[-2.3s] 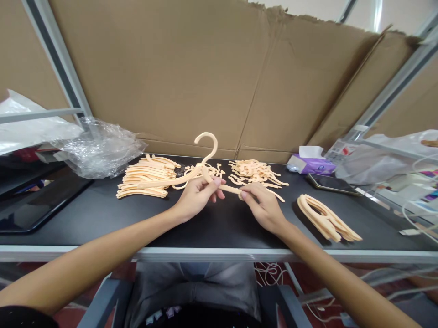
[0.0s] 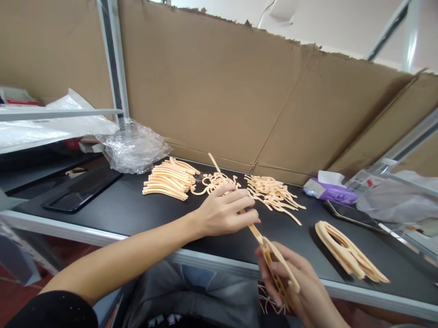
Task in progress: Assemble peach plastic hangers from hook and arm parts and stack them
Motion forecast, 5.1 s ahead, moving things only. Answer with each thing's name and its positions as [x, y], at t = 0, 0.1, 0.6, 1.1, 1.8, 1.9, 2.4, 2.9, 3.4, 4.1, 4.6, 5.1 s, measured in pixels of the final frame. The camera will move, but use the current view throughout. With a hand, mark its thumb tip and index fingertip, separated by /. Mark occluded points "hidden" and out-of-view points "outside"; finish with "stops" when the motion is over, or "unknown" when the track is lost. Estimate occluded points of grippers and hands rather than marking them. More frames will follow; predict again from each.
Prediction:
peach folding plastic hanger: [263, 241] [275, 233] [251, 181] [247, 215] [229, 214] [230, 215] [222, 212] [218, 212] [216, 208] [207, 206] stops
peach hanger arm end piece: hidden hidden hidden hidden hidden hidden hidden [271, 217] [269, 226] [268, 218] [269, 226] [269, 229]
left hand: [253, 219]/[249, 219] [250, 213]/[250, 215] [233, 190]/[236, 185] [242, 223]/[232, 224] [234, 221]/[241, 221] [233, 220]/[237, 221] [228, 217]/[230, 218] [223, 214]/[229, 218] [230, 209]/[232, 211] [241, 222]/[240, 224] [239, 215]/[238, 217] [240, 221]/[238, 225]
right hand: [266, 260]/[257, 259] [273, 250]/[263, 245] [253, 194]/[252, 205] [257, 227]/[261, 240] [270, 204]/[267, 212] [272, 201]/[271, 202] [274, 200]/[272, 203] [265, 205]/[261, 209] [256, 216]/[254, 219] [260, 212]/[255, 211] [259, 220]/[256, 221] [258, 223]/[258, 228]

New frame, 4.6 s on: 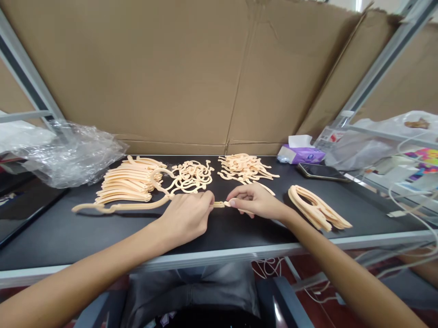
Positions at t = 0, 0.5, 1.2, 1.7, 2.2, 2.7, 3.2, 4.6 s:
peach folding plastic hanger: [170, 198] [173, 200] [172, 204] [176, 204] [177, 206] [176, 205] [176, 206] [175, 203]
left hand: [208, 205]/[209, 206] [210, 211]/[209, 215] [214, 213]/[212, 218] [217, 216]/[214, 221] [217, 217]/[216, 220] [217, 217]/[214, 220] [217, 217]/[215, 220] [219, 211]/[213, 215]
right hand: [228, 204]/[228, 205] [228, 208]/[231, 212] [229, 211]/[230, 215] [227, 212]/[231, 218] [226, 214]/[235, 222] [227, 214]/[232, 222] [229, 212]/[237, 219] [235, 211]/[244, 219]

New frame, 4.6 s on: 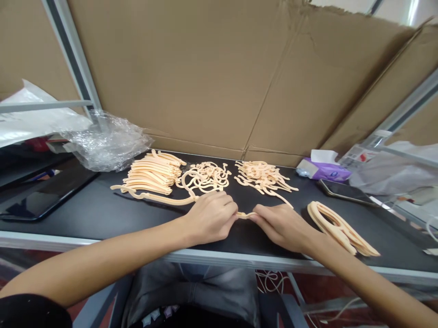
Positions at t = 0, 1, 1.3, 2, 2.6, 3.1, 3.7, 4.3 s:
peach folding plastic hanger: [194, 199] [207, 158] [194, 154] [201, 156] [205, 161] [209, 164] [201, 157] [207, 154]
peach hanger arm end piece: [260, 218] [266, 187] [260, 173] [266, 178] [266, 168] [231, 165] [263, 174] [257, 192]
left hand: [237, 213]/[230, 217] [213, 162]/[215, 160] [202, 156]/[204, 154] [208, 160]/[208, 157] [214, 168]/[211, 166] [216, 169]/[215, 167] [210, 162]/[207, 160] [214, 160]/[211, 158]
right hand: [252, 216]/[260, 225] [251, 182]/[255, 191] [262, 170]/[264, 174] [249, 171]/[239, 180] [247, 174]/[242, 179] [239, 182]/[234, 182] [284, 161]/[285, 165] [240, 189]/[239, 195]

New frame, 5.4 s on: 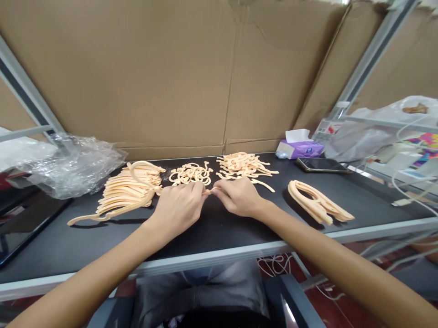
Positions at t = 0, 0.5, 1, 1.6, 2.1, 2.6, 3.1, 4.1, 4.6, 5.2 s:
peach folding plastic hanger: [156, 190] [156, 185] [159, 196] [158, 207] [158, 207] [160, 211] [161, 207] [162, 204] stops
peach hanger arm end piece: [224, 190] [224, 188] [221, 193] [222, 198] [221, 202] [225, 191] [226, 193] [225, 205] stops
left hand: [204, 193]/[197, 195] [202, 192]/[203, 195] [202, 196]/[198, 200] [206, 201]/[202, 203] [207, 204]/[204, 211] [209, 206]/[204, 212] [210, 205]/[204, 210] [210, 207]/[205, 212] [208, 207]/[203, 212] [204, 207]/[203, 212]
right hand: [214, 190]/[215, 190] [215, 187]/[215, 187] [213, 191]/[215, 191] [214, 197]/[216, 198] [213, 198]/[217, 202] [218, 188]/[220, 196] [217, 192]/[222, 200] [218, 205]/[227, 211] [216, 202]/[222, 209] [217, 203]/[222, 208]

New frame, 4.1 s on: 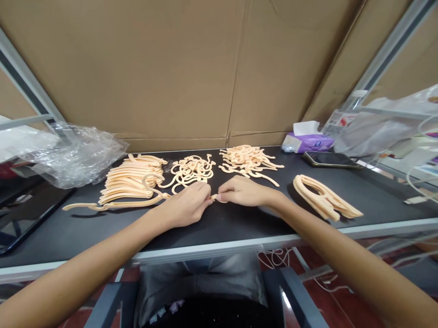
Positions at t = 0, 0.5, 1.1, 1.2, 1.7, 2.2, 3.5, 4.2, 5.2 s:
peach folding plastic hanger: [163, 196] [163, 195] [162, 194] [161, 194] [162, 186] [182, 143] [164, 145] [181, 153] [205, 141]
peach hanger arm end piece: [227, 198] [225, 196] [225, 198] [225, 198] [228, 190] [246, 172] [237, 155] [203, 166] [221, 156]
left hand: [211, 200]/[206, 204] [209, 199]/[204, 204] [205, 200]/[204, 204] [205, 199]/[203, 204] [210, 198]/[208, 200] [195, 159]/[198, 161] [176, 152]/[175, 150] [192, 163]/[192, 160] [165, 152]/[147, 138]
right hand: [219, 197]/[228, 204] [218, 195]/[223, 202] [218, 196]/[223, 201] [217, 197]/[223, 201] [218, 189]/[223, 195] [232, 168]/[238, 178] [223, 153]/[218, 160] [206, 167]/[199, 164] [224, 155]/[228, 157]

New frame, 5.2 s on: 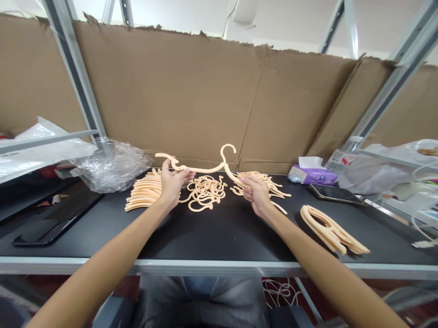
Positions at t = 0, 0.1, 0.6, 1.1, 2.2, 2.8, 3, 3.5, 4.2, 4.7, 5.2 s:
peach folding plastic hanger: [224, 165] [225, 165] [224, 167] [220, 172] [210, 213] [211, 225] [212, 228] [217, 231] [215, 229] stops
peach hanger arm end piece: [237, 179] [237, 179] [236, 179] [236, 185] [226, 207] [224, 232] [225, 232] [222, 243] [208, 236] stops
left hand: [190, 170]/[176, 157] [192, 173]/[184, 157] [194, 170]/[191, 168] [193, 168]/[190, 169] [217, 186]/[210, 195] [214, 246]/[217, 211] [212, 247]/[221, 217] [207, 231]/[219, 213] [198, 211]/[203, 216] [184, 249]/[192, 225] [194, 274]/[188, 223]
right hand: [240, 178]/[243, 181] [241, 179]/[242, 180] [241, 180]/[242, 181] [238, 184]/[240, 186] [224, 211]/[223, 209] [216, 227]/[221, 227] [219, 216]/[220, 216] [235, 230]/[230, 232] [232, 248]/[222, 237] [244, 244]/[237, 225] [232, 272]/[238, 225]

